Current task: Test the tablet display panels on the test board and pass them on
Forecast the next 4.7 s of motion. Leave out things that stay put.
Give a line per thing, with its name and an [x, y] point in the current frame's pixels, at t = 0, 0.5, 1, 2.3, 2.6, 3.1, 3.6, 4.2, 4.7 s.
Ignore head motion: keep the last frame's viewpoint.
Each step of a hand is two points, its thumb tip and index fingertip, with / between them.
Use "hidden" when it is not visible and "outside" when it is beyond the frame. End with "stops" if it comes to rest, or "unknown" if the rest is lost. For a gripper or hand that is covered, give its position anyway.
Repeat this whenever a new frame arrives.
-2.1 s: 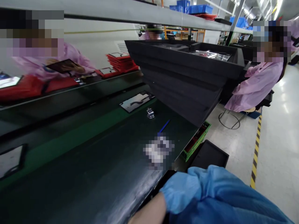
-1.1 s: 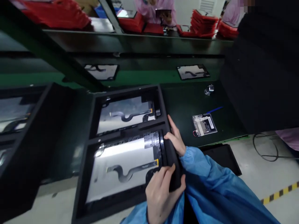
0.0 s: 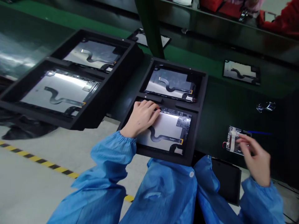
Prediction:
black foam tray: [165, 109] [166, 112] [152, 102] stops
tablet display panel with flex cable: [163, 129] [149, 130] [176, 131] [207, 119] [214, 119] [213, 118] [205, 117] stops
left hand: [159, 110]/[158, 111] [142, 112]/[129, 114] [194, 112]/[176, 105] [211, 128]/[204, 121] [226, 125]/[219, 129] [222, 138]/[222, 134] [222, 133]/[220, 132] stops
right hand: [240, 143]/[236, 137] [190, 143]/[198, 121] [195, 133]/[193, 120] [227, 150]/[236, 138] [227, 150]/[235, 138] stops

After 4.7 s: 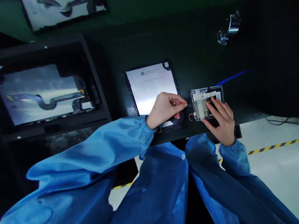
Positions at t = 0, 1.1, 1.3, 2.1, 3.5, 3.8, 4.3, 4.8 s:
tablet display panel with flex cable: [153, 96] [154, 97] [154, 98] [153, 98] [154, 104] [183, 85] [163, 96] [167, 101]
left hand: [188, 105]/[187, 106] [188, 103]/[189, 106] [188, 103]/[190, 105] [187, 102]/[190, 104] [110, 66]/[131, 76] [155, 96]/[152, 94] [130, 77]/[158, 83] [132, 87]/[144, 80]
right hand: [203, 118]/[205, 102] [200, 116]/[193, 103] [200, 116]/[194, 102] [200, 116]/[195, 104] [190, 137]/[183, 124] [198, 118]/[183, 112] [198, 131]/[194, 131] [216, 89]/[211, 90]

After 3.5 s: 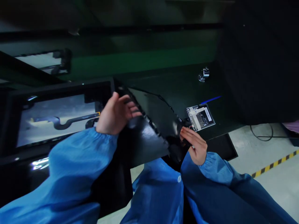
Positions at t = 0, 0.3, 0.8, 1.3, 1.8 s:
tablet display panel with flex cable: [156, 118] [177, 104] [163, 112] [165, 118] [165, 117]
left hand: [129, 94]/[141, 100] [157, 113]/[154, 112] [143, 100]/[159, 104] [141, 107]/[148, 103] [142, 104]/[157, 105]
right hand: [185, 143]/[179, 133] [190, 127]/[179, 125] [191, 138]/[188, 140] [202, 107]/[199, 108] [206, 105]/[204, 105]

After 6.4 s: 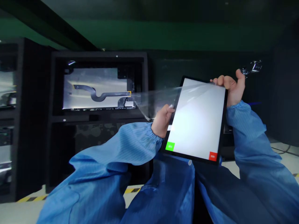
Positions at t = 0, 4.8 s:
tablet display panel with flex cable: [196, 119] outside
left hand: [175, 110]/[175, 107] [143, 18]/outside
right hand: [236, 68]/[220, 86] [233, 102]/[229, 102]

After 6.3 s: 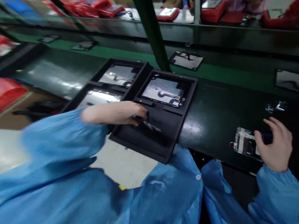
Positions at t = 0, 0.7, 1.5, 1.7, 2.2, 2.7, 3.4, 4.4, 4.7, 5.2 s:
tablet display panel with flex cable: [149, 129] [213, 124] [223, 119] [227, 119] [230, 118] [219, 117] stops
left hand: [141, 119]/[145, 123] [206, 121]/[207, 127] [226, 119]/[225, 130] [231, 129]/[225, 134] [233, 122]/[228, 126] [228, 134]/[225, 135] [230, 137]/[226, 137] [230, 137]/[226, 138] stops
right hand: [256, 130]/[263, 116] [243, 145]/[244, 133] [241, 147]/[240, 136] [240, 147]/[240, 135] [240, 147]/[241, 136] [240, 147]/[241, 135] [240, 147]/[241, 136] [239, 147]/[239, 135] [239, 148]/[230, 139] [240, 149]/[229, 139]

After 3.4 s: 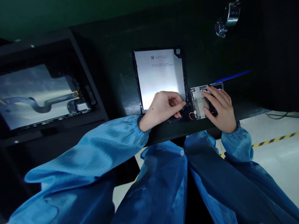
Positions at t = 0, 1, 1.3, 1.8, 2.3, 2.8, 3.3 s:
tablet display panel with flex cable: [161, 86] [160, 85] [160, 86] [162, 88] [162, 89] [166, 88] [156, 102]
left hand: [188, 104]/[183, 108] [188, 105]/[184, 109] [187, 104]/[184, 108] [186, 105]/[185, 108] [185, 97]/[183, 100] [158, 75]/[141, 46] [139, 56]/[137, 56]
right hand: [205, 106]/[201, 93] [204, 107]/[199, 94] [204, 108]/[192, 104] [205, 108]/[190, 104] [205, 108]/[192, 103] [195, 113]/[190, 104] [188, 136]/[181, 132]

